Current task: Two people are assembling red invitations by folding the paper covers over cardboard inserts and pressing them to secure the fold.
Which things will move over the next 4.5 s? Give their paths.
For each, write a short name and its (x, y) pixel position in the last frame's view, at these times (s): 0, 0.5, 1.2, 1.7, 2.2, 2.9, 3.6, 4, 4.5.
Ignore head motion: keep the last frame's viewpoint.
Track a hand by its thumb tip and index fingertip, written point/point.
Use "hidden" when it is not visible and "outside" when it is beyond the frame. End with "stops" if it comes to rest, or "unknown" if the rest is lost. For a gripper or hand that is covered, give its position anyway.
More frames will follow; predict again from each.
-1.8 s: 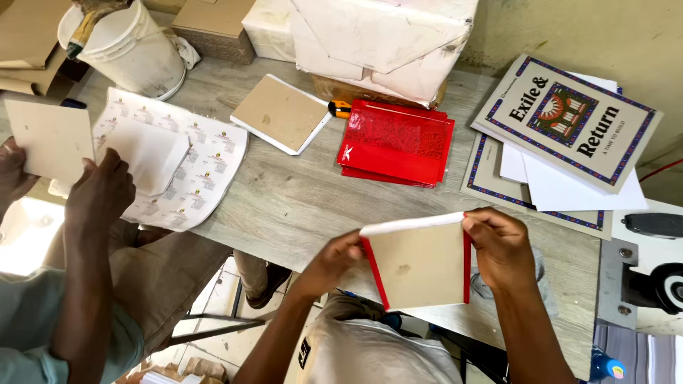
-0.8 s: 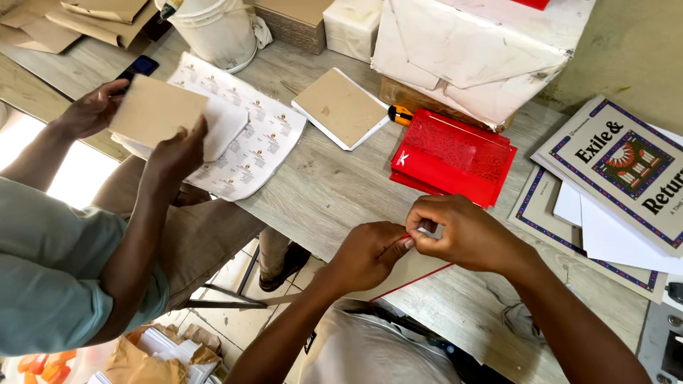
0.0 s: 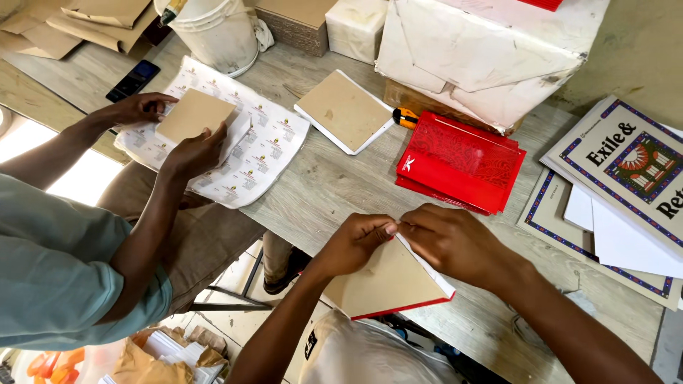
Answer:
cardboard insert with red paper cover: (386, 273) (387, 252) (400, 268) (400, 270) (419, 274) (428, 281) stops
gray cloth rag: (555, 317) (555, 317) (555, 317) (555, 317) (555, 317) (555, 317) (555, 317) (483, 226) (448, 216)
left hand: (394, 225)/(388, 246) (362, 193)/(365, 212) (371, 203)/(360, 228) (371, 210)/(367, 230) (401, 217)/(409, 212) (425, 260)/(411, 225) (439, 251)/(440, 225) (441, 254)/(437, 235) (441, 252)/(428, 229)
right hand: (404, 234)/(408, 238) (457, 248)/(462, 220) (442, 260)/(451, 280) (462, 248)/(455, 236) (466, 237)/(462, 233) (454, 250)/(460, 236) (485, 278)/(507, 262) (479, 250)/(479, 244) (464, 235)/(465, 239)

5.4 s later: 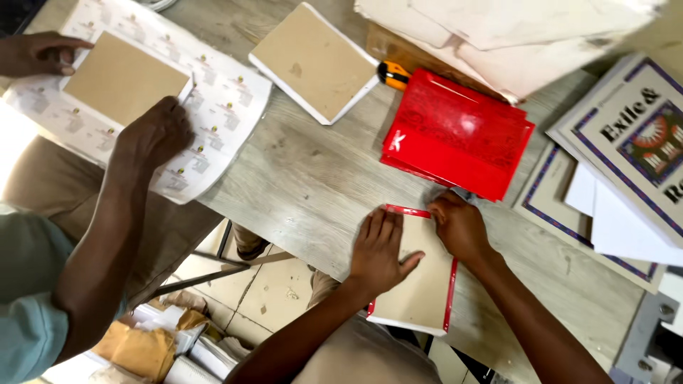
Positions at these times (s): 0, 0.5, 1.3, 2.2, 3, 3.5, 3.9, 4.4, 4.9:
cardboard insert with red paper cover: (416, 271) (415, 268) (413, 271) (413, 279) (417, 275) (411, 286) (400, 292) (407, 291) (419, 316)
gray cloth rag: (454, 198) (460, 221) (500, 213) (468, 219) (575, 274) (569, 304) stops
left hand: (424, 256)/(402, 215) (424, 257)/(399, 217) (424, 257)/(399, 220) (423, 254)/(398, 222) (385, 302)/(382, 323) (368, 302)/(345, 320) (338, 272)/(350, 272) (345, 267)/(306, 278) (404, 265)/(397, 276)
right hand: (433, 212)/(431, 212) (449, 218)/(446, 217) (458, 226)/(449, 225) (394, 212)/(392, 213) (509, 252)/(507, 245) (462, 223)/(483, 253) (480, 305)/(454, 310) (511, 321)/(508, 268) (433, 284)/(417, 279)

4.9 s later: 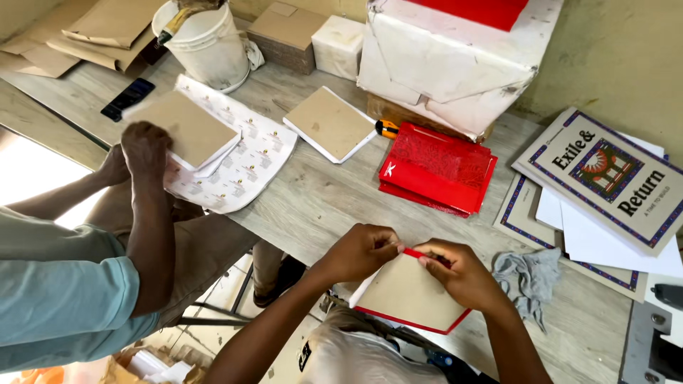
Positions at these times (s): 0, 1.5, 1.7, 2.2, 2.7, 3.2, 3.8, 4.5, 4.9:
cardboard insert with red paper cover: (411, 290) (434, 301) (436, 302) (426, 281) (398, 286) (391, 289) (389, 279) (391, 285) (396, 287)
left hand: (396, 247)/(392, 258) (429, 251)/(424, 257) (420, 250)/(434, 239) (401, 252)/(374, 269) (408, 248)/(393, 271) (397, 241)/(382, 261) (376, 230)/(374, 249) (369, 237)/(367, 248) (375, 234)/(385, 237)
right hand: (421, 262)/(408, 260) (437, 258)/(433, 268) (436, 263)/(435, 270) (503, 247)/(476, 238) (406, 245)/(409, 252) (400, 233)/(406, 240) (413, 229)/(399, 221) (432, 277)/(430, 285) (445, 258)/(438, 255)

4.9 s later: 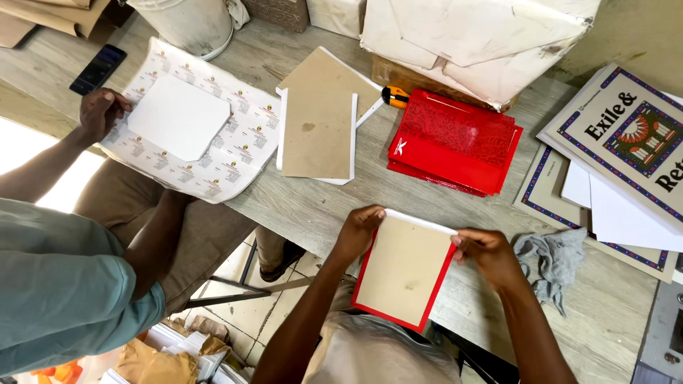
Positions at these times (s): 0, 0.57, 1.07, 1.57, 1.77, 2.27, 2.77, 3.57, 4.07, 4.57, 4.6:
gray cloth rag: (551, 263) (551, 263) (551, 263) (551, 263) (551, 242) (476, 209) (486, 211) (441, 202) (431, 209) (469, 219) (478, 223)
left hand: (381, 214)/(392, 218) (395, 221)/(394, 207) (419, 243)/(422, 218) (417, 239)/(419, 216) (418, 240)/(419, 219) (418, 239)/(414, 222) (419, 239)/(408, 220) (415, 246)/(394, 216) stops
right hand: (457, 239)/(449, 235) (449, 222)/(443, 216) (424, 235)/(432, 218) (496, 270)/(508, 250) (510, 246)/(504, 234) (444, 226)/(448, 228) (463, 235)/(469, 235) (397, 210)/(401, 215) (401, 212)/(409, 215) (434, 223)/(440, 226) (440, 224)/(447, 229)

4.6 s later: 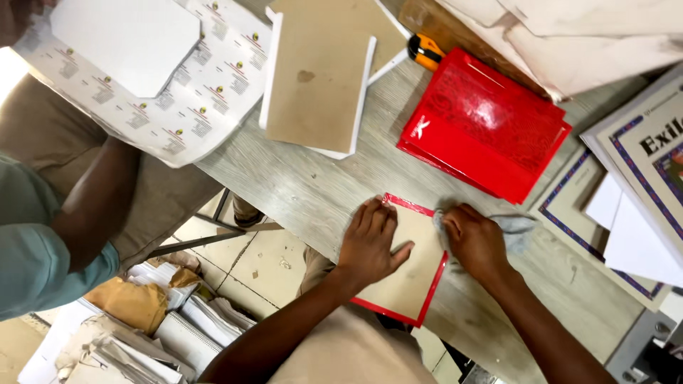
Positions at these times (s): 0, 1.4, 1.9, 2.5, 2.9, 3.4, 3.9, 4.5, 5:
cardboard insert with red paper cover: (401, 262) (477, 170) (487, 154) stops
gray cloth rag: (487, 230) (556, 297) stops
cardboard insert with red paper cover: (344, 18) (344, 18) (339, 15) outside (321, 3) (433, 286) (402, 284) (410, 251) (412, 255)
left hand: (413, 245)/(393, 209) (313, 106)/(320, 114) outside outside (233, 99)/(235, 29) (369, 305)/(386, 257) (376, 244)/(380, 233) (382, 203)/(388, 189) (426, 236)/(452, 213)
right hand: (443, 221)/(449, 227) (524, 222)/(517, 232) (491, 255)/(485, 253) (541, 284)/(543, 289) (530, 282)/(517, 268) (504, 292)/(493, 280) (450, 294)/(444, 267) (460, 255)/(467, 238) (454, 261)/(463, 239)

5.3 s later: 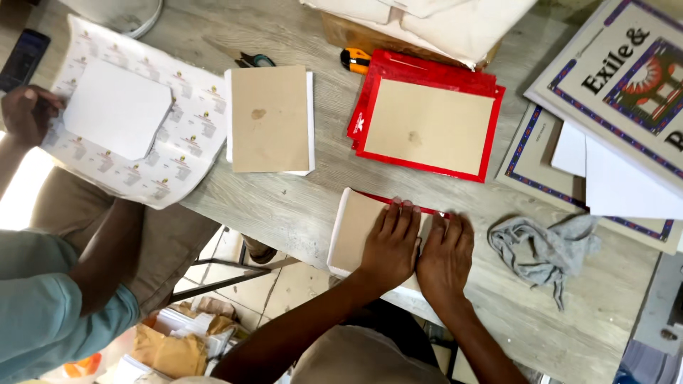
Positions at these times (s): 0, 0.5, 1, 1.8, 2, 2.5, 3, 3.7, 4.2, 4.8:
cardboard insert with red paper cover: (393, 243) (395, 242) (397, 247) (398, 247) (402, 249) (397, 245) (410, 241) (401, 283) (397, 266) (406, 254)
left hand: (420, 239)/(419, 210) (421, 239)/(423, 214) (410, 242)/(385, 202) (411, 241)/(386, 197) (411, 241)/(403, 201) (409, 235)/(394, 197) (389, 198)/(344, 201) (368, 243)/(383, 233) (359, 229)/(366, 214) (364, 214)/(370, 196)
right hand: (425, 239)/(441, 212) (422, 234)/(432, 216) (409, 234)/(418, 198) (423, 247)/(418, 232) (416, 230)/(427, 206) (400, 271)/(429, 244) (485, 305)/(517, 275) (419, 266)/(405, 249) (451, 258)/(446, 238) (458, 245)/(467, 230)

